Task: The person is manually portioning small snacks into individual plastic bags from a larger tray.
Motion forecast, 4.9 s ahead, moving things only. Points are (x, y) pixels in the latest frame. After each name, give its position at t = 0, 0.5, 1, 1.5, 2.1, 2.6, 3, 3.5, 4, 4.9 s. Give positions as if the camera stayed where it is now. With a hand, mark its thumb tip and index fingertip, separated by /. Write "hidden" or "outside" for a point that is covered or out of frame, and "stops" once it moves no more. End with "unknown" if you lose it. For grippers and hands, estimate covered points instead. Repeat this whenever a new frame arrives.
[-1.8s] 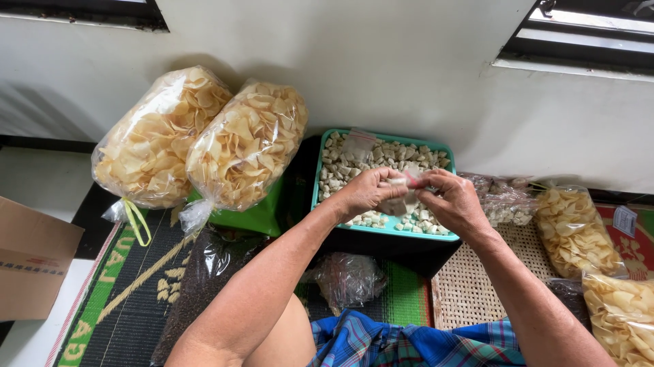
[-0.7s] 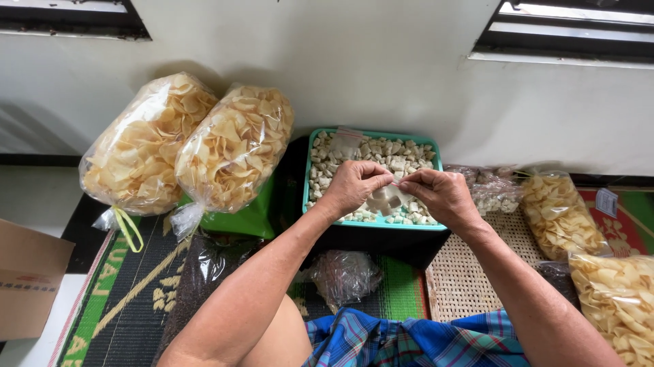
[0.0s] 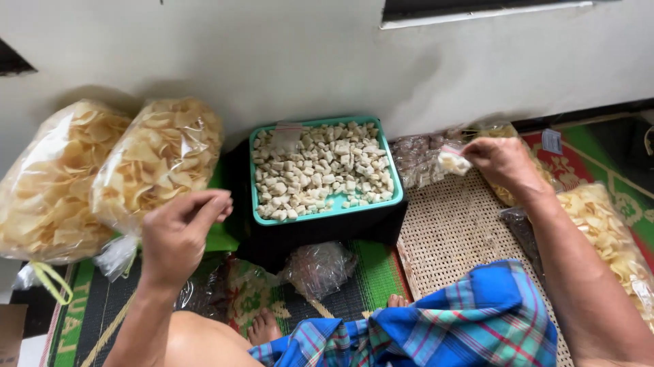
small filled zip bag of snacks: (453, 161) (421, 210) (414, 189) hidden hidden hidden hidden hidden hidden hidden
left hand: (224, 203)/(227, 193) (238, 224)/(239, 214) (251, 227)/(252, 214) (262, 234)/(264, 221) (290, 241)/(273, 253) (298, 247)/(294, 251) (295, 244)/(291, 251) (315, 235)/(302, 244) (294, 159)/(284, 152) (278, 148)/(283, 151)
right hand: (470, 158)/(464, 153) (433, 202)/(425, 204) (417, 191)/(413, 184) (399, 207)/(401, 201) (402, 149)/(405, 153) (294, 161)/(290, 136) (292, 151)/(295, 146) (296, 150)/(301, 152) (296, 144)/(295, 142) (291, 162)/(291, 168)

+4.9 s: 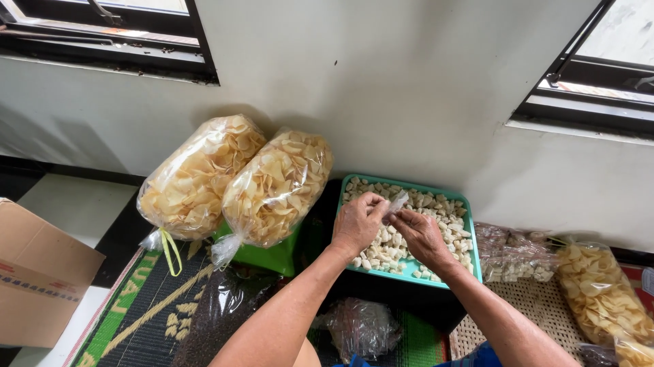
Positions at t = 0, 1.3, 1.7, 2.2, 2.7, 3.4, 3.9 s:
bunch of empty clear zip bags: (395, 203) (353, 194) (382, 194) (396, 195) (372, 199) (387, 205) (387, 205)
small clear zip bag with red strip: hidden hidden hidden hidden (422, 205) (435, 222) (394, 205)
left hand: (387, 203)/(386, 206) (350, 197)/(353, 192) (386, 212)/(394, 205) (396, 209)/(387, 200) (369, 199)/(370, 201) (356, 212)/(342, 198) (400, 205)/(393, 212)
right hand: (390, 219)/(386, 223) (388, 216)/(387, 199) (400, 204)/(393, 198) (402, 209)/(396, 207) (444, 207)/(442, 207) (459, 220)/(457, 211) (400, 224)/(393, 208)

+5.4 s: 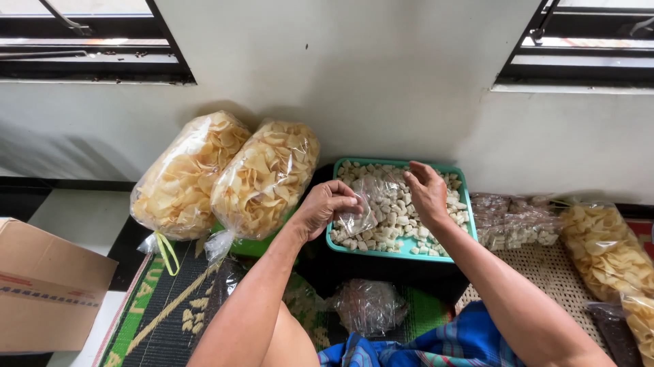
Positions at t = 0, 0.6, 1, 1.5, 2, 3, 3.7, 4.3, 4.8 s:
small clear zip bag with red strip: (357, 216) (381, 219) (386, 221) (387, 235) (398, 232) (393, 239) (396, 240) (401, 228) (402, 224)
left hand: (355, 201)/(352, 196) (369, 210)/(368, 203) (377, 212)/(378, 203) (404, 233)/(393, 231) (408, 226)/(404, 228) (397, 227)/(396, 231) (397, 234)/(400, 238) (410, 218)/(399, 233) (395, 221)/(394, 219)
right hand: (403, 175)/(407, 164) (403, 212)/(397, 212) (409, 219)/(403, 220) (403, 226)/(403, 229) (412, 222)/(411, 223) (410, 219)/(406, 225) (414, 228)/(409, 232) (407, 227)/(406, 222) (414, 230)/(407, 226)

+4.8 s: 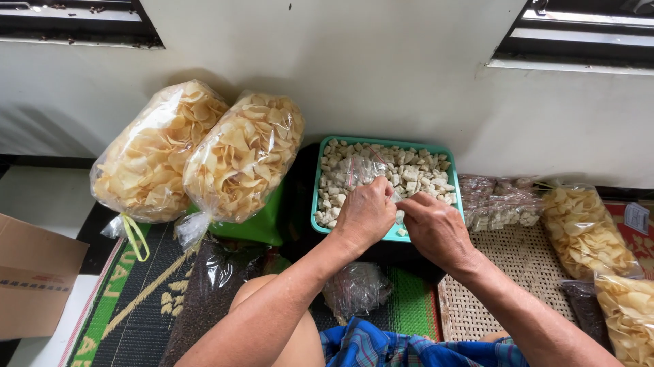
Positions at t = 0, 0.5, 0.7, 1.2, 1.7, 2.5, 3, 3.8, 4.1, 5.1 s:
small clear zip bag with red strip: (394, 206) (390, 205) (388, 204) (384, 203) (386, 202) (386, 198) (400, 198) (412, 202) (406, 199) (403, 194)
left hand: (387, 203)/(386, 201) (386, 209)/(385, 209) (383, 208)/(385, 212) (372, 197)/(377, 209) (378, 199)/(384, 204) (376, 198)/(379, 205) (390, 196)/(391, 203) (402, 200)/(402, 207) (396, 195)/(399, 201) (394, 193)/(399, 197)
right hand: (407, 212)/(399, 209) (400, 222)/(406, 227) (407, 220)/(409, 226) (424, 222)/(427, 215) (402, 224)/(402, 213) (415, 198)/(417, 190) (404, 202)/(409, 190) (411, 209)/(415, 195) (410, 199)/(416, 185) (409, 202)/(410, 186)

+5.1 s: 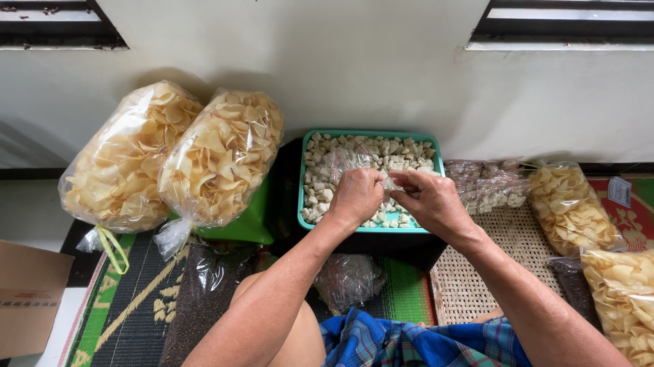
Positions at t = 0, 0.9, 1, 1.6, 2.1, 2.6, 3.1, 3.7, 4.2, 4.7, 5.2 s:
small clear zip bag with red strip: (387, 186) (384, 188) (384, 194) (385, 193) (385, 196) (383, 199) (373, 189) (374, 190) (377, 197) (376, 200) (372, 200)
left hand: (379, 186)/(384, 189) (377, 187)/(385, 191) (378, 188)/(385, 193) (378, 186)/(385, 188) (379, 188)/(385, 190) (380, 189)/(386, 192) (364, 182)/(369, 187) (365, 184)/(371, 184) (371, 189)/(376, 188) stops
right hand: (394, 194)/(393, 178) (391, 189)/(394, 179) (388, 192)/(392, 183) (393, 196)/(390, 192) (398, 211)/(388, 198) (392, 218)/(387, 209) (410, 219)/(413, 218) (393, 219)/(398, 214) (399, 219)/(397, 215) (392, 225)/(391, 216) (400, 218)/(396, 214)

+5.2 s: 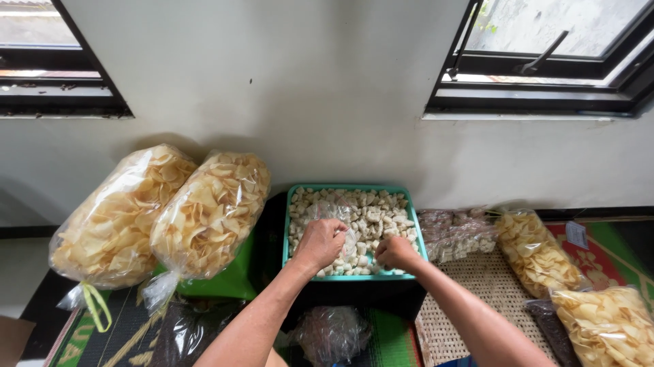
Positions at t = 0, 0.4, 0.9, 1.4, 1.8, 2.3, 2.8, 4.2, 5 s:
small clear zip bag with red strip: (347, 244) (354, 239) (356, 236) (356, 238) (356, 236) (355, 240) (341, 232) (351, 237) (348, 243)
left hand: (344, 235)/(348, 234) (345, 231)/(352, 232) (348, 232)/(353, 234) (347, 232)/(354, 233) (355, 224)/(355, 220) (357, 232)/(353, 236) (331, 227)/(338, 229) (341, 238)/(343, 250) (339, 243)/(344, 250)
right hand: (377, 262)/(373, 258) (377, 218)/(377, 213) (362, 234)/(359, 225) (368, 245)/(360, 241) (358, 245)/(360, 244) (357, 245)/(358, 243) (368, 264)/(372, 259) (356, 231)/(351, 226) (356, 249)/(353, 242)

